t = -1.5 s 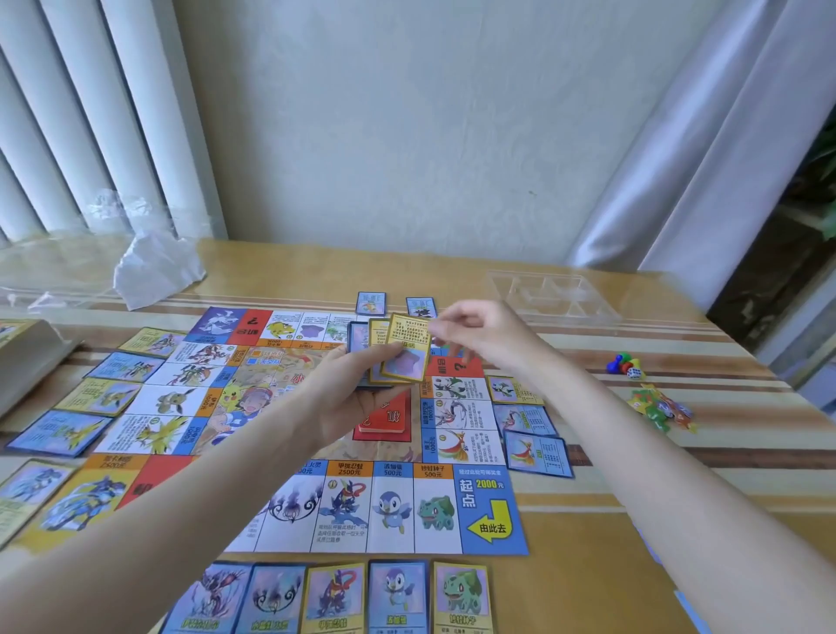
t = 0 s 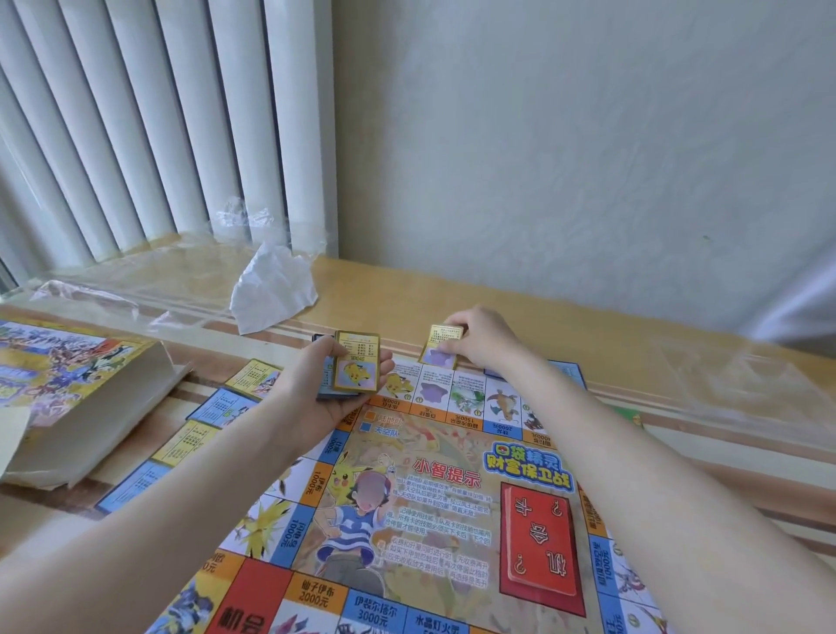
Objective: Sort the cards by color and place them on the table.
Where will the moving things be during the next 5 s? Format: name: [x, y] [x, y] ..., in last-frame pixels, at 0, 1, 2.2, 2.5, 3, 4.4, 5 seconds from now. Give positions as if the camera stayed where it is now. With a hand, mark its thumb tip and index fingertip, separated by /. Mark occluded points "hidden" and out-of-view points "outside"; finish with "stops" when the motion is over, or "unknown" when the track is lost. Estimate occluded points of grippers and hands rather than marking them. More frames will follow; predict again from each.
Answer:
yellow card with yellow creature: [355, 362] [411, 334] hidden hidden hidden [415, 342] [415, 342]
yellow card with green creature: hidden [340, 339] [483, 324] [492, 334] [486, 336] hidden hidden
yellow card with red creature: hidden hidden [424, 332] [441, 322] [440, 329] [585, 349] [556, 368]
blue card with white creature: [325, 370] [304, 337] [394, 330] [408, 326] [407, 331] [512, 359] [505, 358]
left hand: [353, 355]/[378, 355] [338, 333]/[342, 334] [418, 316]/[428, 327] [429, 308]/[444, 319] [430, 314]/[442, 327] [533, 335]/[514, 371] [524, 333]/[507, 368]
right hand: [432, 344]/[438, 329] [401, 324]/[407, 313] [502, 312]/[497, 312] [510, 322]/[507, 329] [502, 321]/[498, 326] [585, 343]/[585, 357] [543, 366]/[577, 366]

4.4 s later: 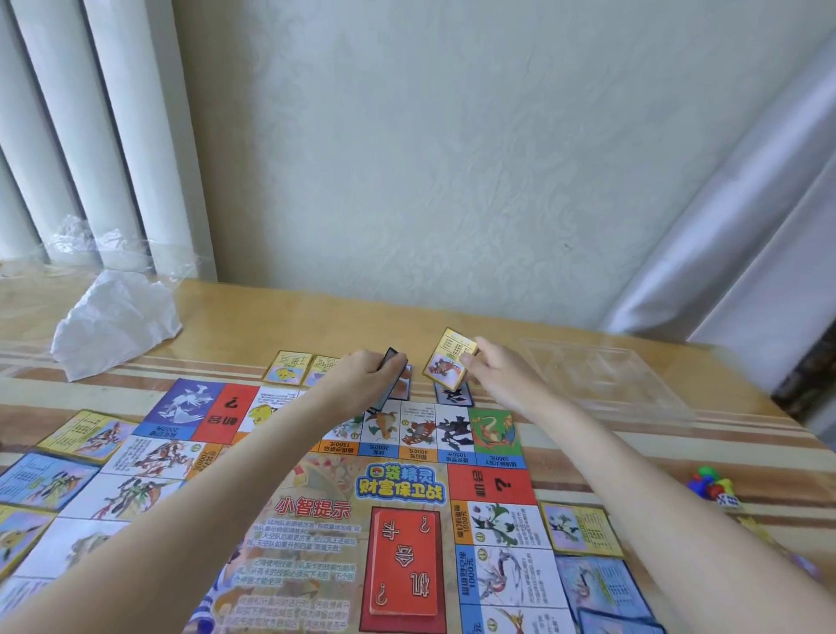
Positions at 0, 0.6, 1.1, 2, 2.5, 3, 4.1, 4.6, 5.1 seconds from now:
yellow card with red creature: [449, 359] [424, 381] [421, 382] stops
blue card with orange creature: hidden hidden hidden hidden [369, 343] [383, 361] [384, 370] [464, 325] [486, 383]
blue card with white creature: [385, 376] [380, 376] [375, 377] [386, 374] [396, 355] [416, 352] [407, 342] [387, 342] [390, 366]
left hand: [405, 350]/[388, 388] [398, 348]/[383, 386] [393, 346]/[382, 386] [397, 342]/[397, 382] [408, 325]/[426, 341] [387, 332]/[430, 337] [371, 356]/[419, 341] [371, 342]/[403, 329] [382, 377]/[402, 343]
right hand: [460, 352]/[463, 364] [426, 378]/[454, 374] [430, 373]/[453, 377] [440, 388]/[441, 377] [411, 341]/[409, 359] [428, 351]/[436, 358] [411, 385]/[415, 384] [476, 339]/[476, 338] [499, 383]/[505, 384]

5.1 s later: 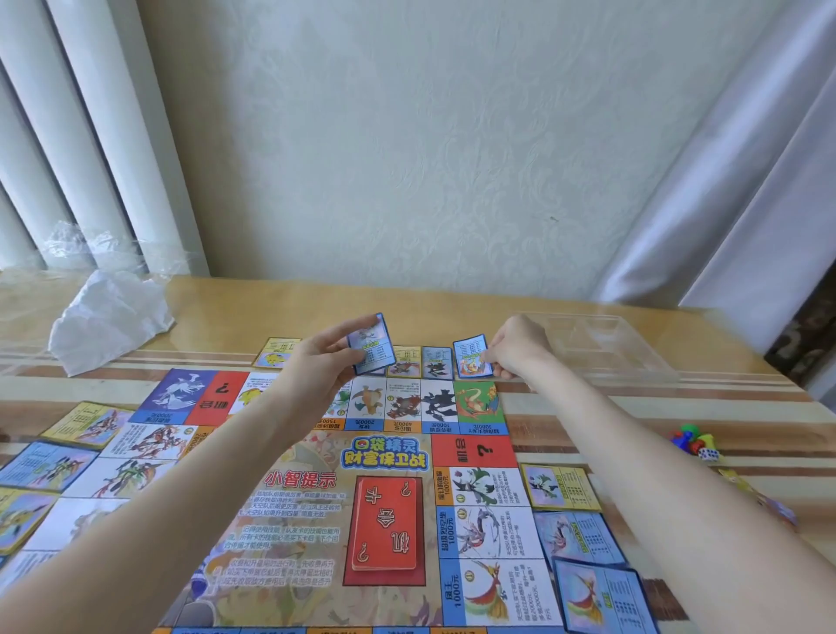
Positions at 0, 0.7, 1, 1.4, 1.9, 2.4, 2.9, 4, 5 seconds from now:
blue card with white creature: [371, 344] [331, 344] [255, 350] [190, 342] [133, 368] [128, 387] [112, 389] [121, 390] [119, 382]
left hand: [364, 355]/[382, 321] [328, 356]/[324, 300] [225, 360]/[234, 323] [95, 406]/[125, 383] [98, 418]/[121, 397] [96, 421]/[113, 401] [86, 399]/[115, 373] [91, 416]/[135, 389] [81, 401]/[123, 376]
right hand: [485, 356]/[491, 357] [325, 340]/[329, 338] [270, 339]/[277, 328] [212, 328]/[214, 320] [151, 351]/[158, 344] [139, 371]/[151, 365] [187, 337]/[177, 346] [187, 353]/[158, 368] [143, 356]/[148, 357]

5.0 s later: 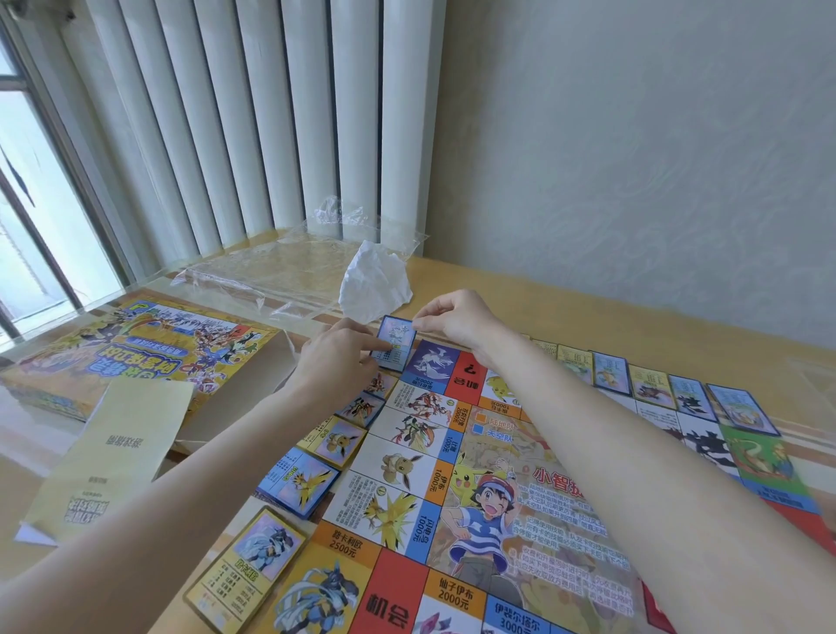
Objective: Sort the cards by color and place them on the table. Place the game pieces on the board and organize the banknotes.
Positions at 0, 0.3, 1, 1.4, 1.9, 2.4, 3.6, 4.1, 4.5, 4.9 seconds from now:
left hand: [367, 352]/[390, 337] [368, 357]/[392, 346] [370, 355]/[390, 345] [358, 334]/[388, 308] [344, 405]/[391, 377] [474, 401]/[540, 368] outside outside outside outside
right hand: [408, 323]/[414, 325] [407, 337]/[416, 338] [432, 325]/[412, 339] [491, 323]/[451, 329] [505, 326]/[463, 336] [685, 371]/[616, 387] outside outside outside outside

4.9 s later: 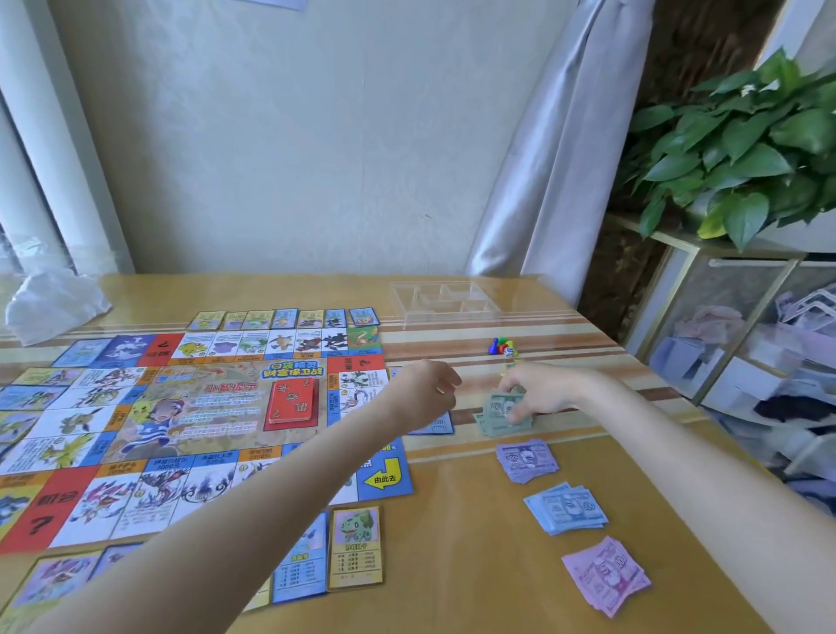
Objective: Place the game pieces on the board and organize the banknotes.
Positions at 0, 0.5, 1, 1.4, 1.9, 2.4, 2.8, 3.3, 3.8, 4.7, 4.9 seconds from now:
green pawn: [498, 342] [498, 342] [499, 342] [446, 356] [344, 384] [317, 405] [326, 416] [345, 417] [363, 423] [382, 444] [382, 444]
yellow pawn: [508, 345] hidden hidden hidden [348, 402] [318, 436] [330, 443] hidden hidden [372, 437] [371, 433]
red pawn: [503, 349] hidden hidden hidden [335, 406] [305, 436] hidden hidden hidden hidden [354, 435]
blue pawn: [492, 349] [492, 349] [490, 349] [463, 323] [324, 409] hidden hidden hidden hidden hidden hidden
white die: hidden hidden hidden hidden hidden [366, 420] [377, 457] [385, 466] stops
left hand: [445, 390]/[456, 378] [476, 404]/[483, 385] [451, 363]/[470, 357] [451, 342]/[449, 331] [353, 392]/[364, 399] [329, 417]/[344, 422] [337, 423]/[352, 433] [352, 425]/[361, 440] [364, 425]/[366, 444] [373, 432]/[370, 421] [372, 429]/[367, 420]
right hand: [506, 417]/[498, 407] [502, 368]/[497, 360] [496, 350]/[483, 349] [460, 329]/[450, 318] [353, 397]/[338, 374] [364, 424]/[364, 418] [377, 456]/[369, 452] [356, 405]/[352, 404] [374, 424]/[362, 415] [381, 449]/[380, 436] [376, 447]/[379, 434]

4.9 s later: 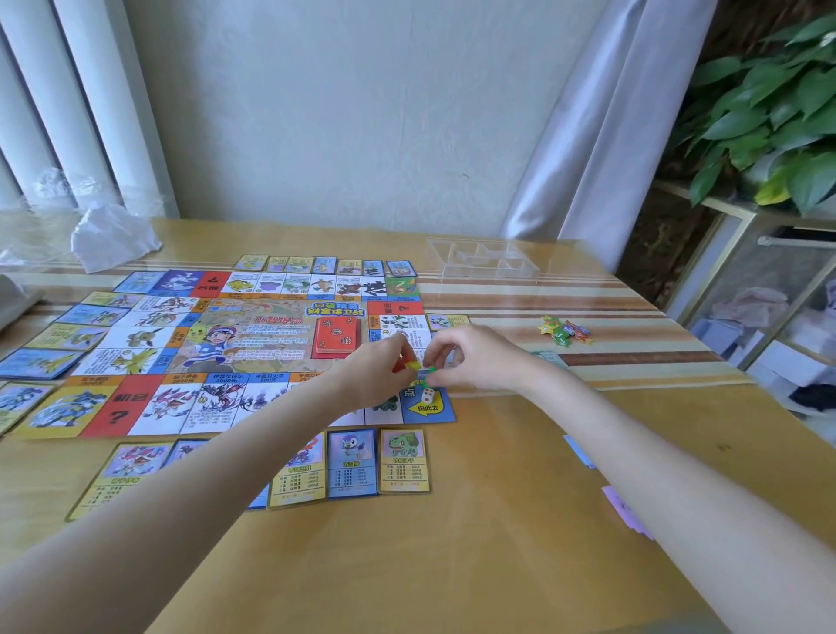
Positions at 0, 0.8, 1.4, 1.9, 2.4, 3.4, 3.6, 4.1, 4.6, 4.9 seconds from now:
red pawn: [398, 366] [399, 362] [399, 358] [447, 334] [435, 401] stops
blue pawn: hidden [362, 368] [387, 364] [372, 378] [387, 384] [425, 354] [415, 390] [416, 406] stops
left hand: [415, 363]/[409, 357] [376, 355]/[390, 357] [391, 347]/[409, 341] [375, 363]/[398, 350] [406, 364]/[387, 352] [396, 359]/[407, 362] [374, 373]/[400, 385] [376, 368]/[399, 380] [434, 322]/[460, 332] [453, 320]/[487, 332]
right hand: [420, 378]/[422, 367] [408, 368]/[406, 368] [395, 355]/[395, 349] [437, 350]/[443, 345] [429, 407]/[437, 401] [422, 355]/[416, 346] [414, 385]/[410, 378] [403, 407]/[406, 395] [543, 368]/[526, 349] [542, 377]/[529, 357]

